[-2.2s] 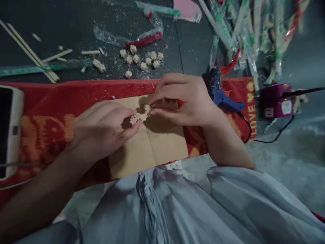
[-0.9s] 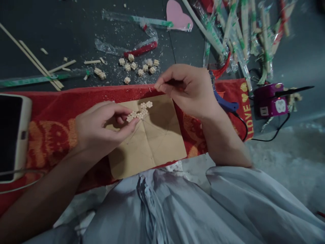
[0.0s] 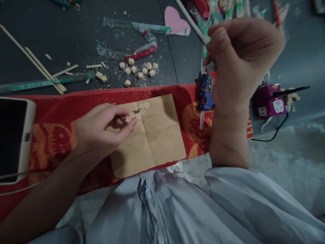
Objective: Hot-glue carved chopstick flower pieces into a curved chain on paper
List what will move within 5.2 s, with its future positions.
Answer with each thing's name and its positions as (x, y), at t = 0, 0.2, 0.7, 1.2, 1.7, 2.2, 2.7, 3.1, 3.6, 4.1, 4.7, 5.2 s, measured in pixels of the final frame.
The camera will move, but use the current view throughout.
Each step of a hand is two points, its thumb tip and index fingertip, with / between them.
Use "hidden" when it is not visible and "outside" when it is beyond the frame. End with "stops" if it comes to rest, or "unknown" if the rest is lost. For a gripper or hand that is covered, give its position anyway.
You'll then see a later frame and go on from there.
chain of glued wooden flower pieces: (138, 113) (138, 113) (138, 115) (135, 110) (129, 104) (134, 104) (131, 102) (131, 102) (133, 103) (130, 103) (132, 104) (142, 117)
left hand: (133, 118)/(131, 116) (132, 117)/(130, 115) (133, 116)/(132, 115) (129, 113)/(128, 112) (125, 104)/(119, 103) (127, 109)/(122, 104) (128, 107)/(118, 102) (129, 106)/(119, 103) (131, 106)/(120, 105) (122, 107)/(118, 102) (124, 108)/(120, 103) (138, 116)/(135, 117)
right hand: (206, 26)/(204, 41) (156, 90)/(157, 92) (145, 104)/(141, 111) (176, 72)/(172, 80) (180, 81)/(165, 71) (145, 122)/(140, 118) (148, 104)/(159, 120) (145, 79)/(136, 92) (128, 125)/(133, 124) (186, 46)/(189, 66) (163, 88)/(158, 94) (160, 101)/(159, 106)

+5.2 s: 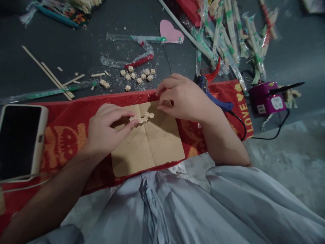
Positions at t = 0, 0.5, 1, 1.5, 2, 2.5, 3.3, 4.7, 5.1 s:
left hand: (138, 118)/(136, 118) (140, 124)/(139, 122) (137, 120)/(136, 122) (137, 123)/(136, 121) (134, 125)/(138, 122) (135, 123)/(137, 122) (134, 123)/(136, 121) (134, 123)/(136, 121) (138, 122)/(136, 122)
right hand: (158, 103)/(158, 108) (152, 120)/(149, 121) (150, 120)/(148, 120) (151, 118)/(160, 123) (151, 118)/(161, 123) (152, 117)/(160, 123) (149, 117)/(159, 123) (153, 115)/(158, 120) (151, 118)/(150, 122)

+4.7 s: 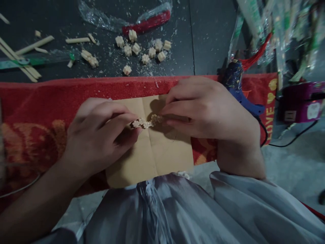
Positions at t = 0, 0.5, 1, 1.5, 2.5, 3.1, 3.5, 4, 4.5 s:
left hand: (134, 122)/(136, 119) (139, 122)/(135, 120) (139, 121)/(135, 119) (139, 118)/(134, 118) (128, 122)/(133, 118) (103, 112)/(123, 110) (104, 111)/(122, 111) (111, 113)/(124, 114) (113, 113)/(124, 113)
right hand: (160, 114)/(164, 118) (156, 116)/(153, 120) (156, 115)/(151, 120) unknown

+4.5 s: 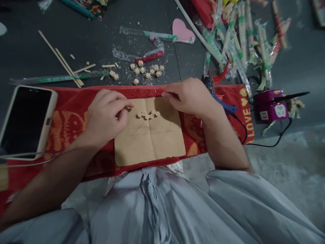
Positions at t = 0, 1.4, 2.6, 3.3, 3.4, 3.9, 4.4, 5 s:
small carved wooden flower piece: (136, 81) (136, 81) (136, 76) (155, 89) (155, 90) (158, 88) (159, 88) (156, 97)
left hand: (125, 108)/(132, 110) (134, 84)/(131, 85) (140, 77)/(138, 77) (161, 89)/(152, 95) (161, 90)/(152, 98) (128, 96)/(127, 100) (94, 86)/(95, 67) (152, 100)/(150, 96)
right hand: (166, 93)/(168, 100) (161, 93)/(160, 96) (160, 91)/(158, 96) (151, 89)/(144, 83) (153, 89)/(144, 87) (157, 89)/(152, 89) (159, 90)/(149, 89) (159, 98)/(144, 89)

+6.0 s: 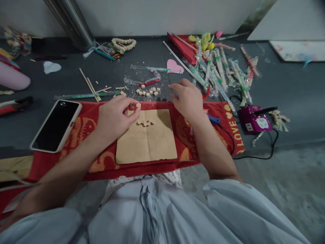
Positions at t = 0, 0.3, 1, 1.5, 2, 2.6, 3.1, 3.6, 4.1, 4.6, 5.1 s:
small carved wooden flower piece: (138, 106) (135, 105) (135, 123) (136, 124) stops
left hand: (134, 106)/(137, 107) (131, 107)/(133, 108) (133, 124)/(132, 126) (133, 121)/(135, 124) (135, 122)/(136, 123) (137, 124)/(138, 121) (135, 122)/(136, 123) (136, 122)/(132, 128) (135, 122)/(131, 129) stops
right hand: (171, 94)/(167, 92) (167, 95)/(164, 95) (142, 124)/(141, 121) (141, 125)/(140, 122) stops

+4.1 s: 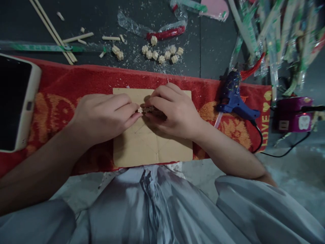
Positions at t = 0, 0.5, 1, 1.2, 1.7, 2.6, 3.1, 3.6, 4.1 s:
left hand: (137, 107)/(129, 114) (137, 106)/(128, 114) (138, 107)/(127, 115) (138, 108)/(127, 115) (141, 109)/(131, 115) (139, 107)/(132, 114) (139, 110)/(133, 114) (140, 111)/(137, 109) (139, 111)/(137, 108)
right hand: (146, 110)/(144, 109) (146, 110)/(143, 109) (146, 110)/(144, 109) (146, 110)/(143, 109) (146, 112)/(144, 108) (146, 109)/(146, 110) (144, 112)/(145, 108) (146, 112)/(145, 107) (165, 113)/(161, 106)

